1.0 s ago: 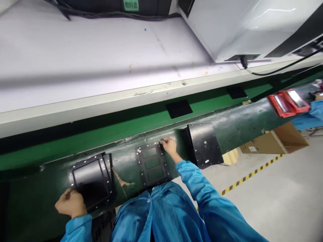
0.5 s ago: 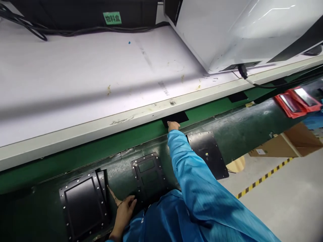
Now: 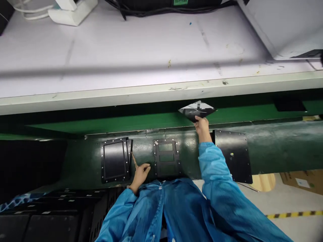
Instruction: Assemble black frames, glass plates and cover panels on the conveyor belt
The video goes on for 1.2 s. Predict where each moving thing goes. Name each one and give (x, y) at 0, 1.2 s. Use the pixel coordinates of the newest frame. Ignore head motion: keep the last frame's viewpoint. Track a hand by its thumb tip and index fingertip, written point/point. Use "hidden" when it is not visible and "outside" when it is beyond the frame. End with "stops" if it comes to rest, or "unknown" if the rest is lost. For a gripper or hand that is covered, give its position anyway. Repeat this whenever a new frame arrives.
dark glossy glass plate: (197, 111) (171, 172)
left hand: (151, 166)/(151, 166) (164, 174)/(162, 170)
right hand: (195, 116)/(199, 118) (173, 154)/(173, 153)

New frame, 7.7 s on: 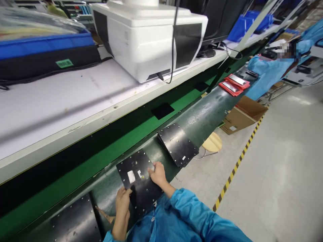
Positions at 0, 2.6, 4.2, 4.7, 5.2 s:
black cover panel with white labels: (141, 182) (182, 142) stops
black frame with cutouts: hidden hidden hidden (91, 225) (129, 183)
black studded cover panel: (76, 222) (88, 215) hidden hidden hidden
left hand: (131, 188)/(131, 184) (74, 215)/(50, 231) unknown
right hand: (150, 169)/(154, 166) (100, 205)/(100, 202) unknown

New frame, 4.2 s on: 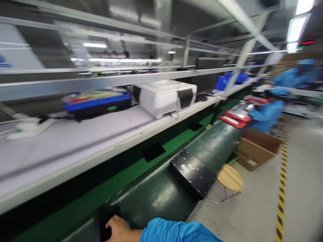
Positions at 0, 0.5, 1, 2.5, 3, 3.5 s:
black frame with cutouts: hidden outside (139, 211) stops
dark glossy glass plate: (154, 152) (154, 152) (154, 152) (137, 201) (142, 214) (142, 211)

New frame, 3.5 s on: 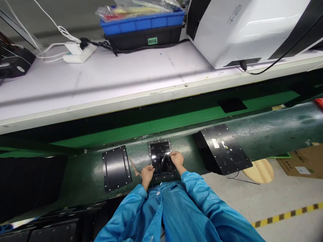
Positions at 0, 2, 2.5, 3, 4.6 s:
black studded cover panel: (117, 168) hidden hidden hidden (154, 163)
right hand: (170, 154)/(170, 156) (167, 145)/(167, 145) (167, 150)/(167, 149) (167, 147)/(168, 143) (161, 157)/(161, 157)

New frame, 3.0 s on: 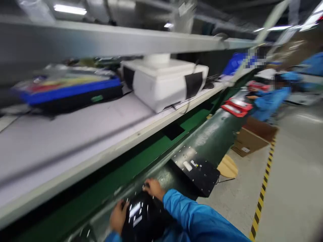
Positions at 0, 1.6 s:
left hand: (127, 200)/(126, 198) (118, 234)/(120, 238)
right hand: (145, 191)/(146, 185) (141, 212)/(142, 212)

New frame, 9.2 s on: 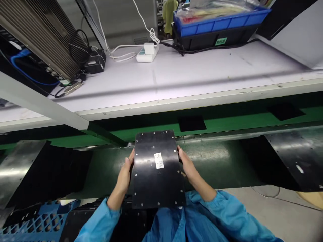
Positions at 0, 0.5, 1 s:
black cover panel with barcode sticker: (157, 169) (202, 184) (244, 175)
left hand: (133, 158)/(137, 152) (191, 178)/(170, 166) (241, 172)/(229, 165)

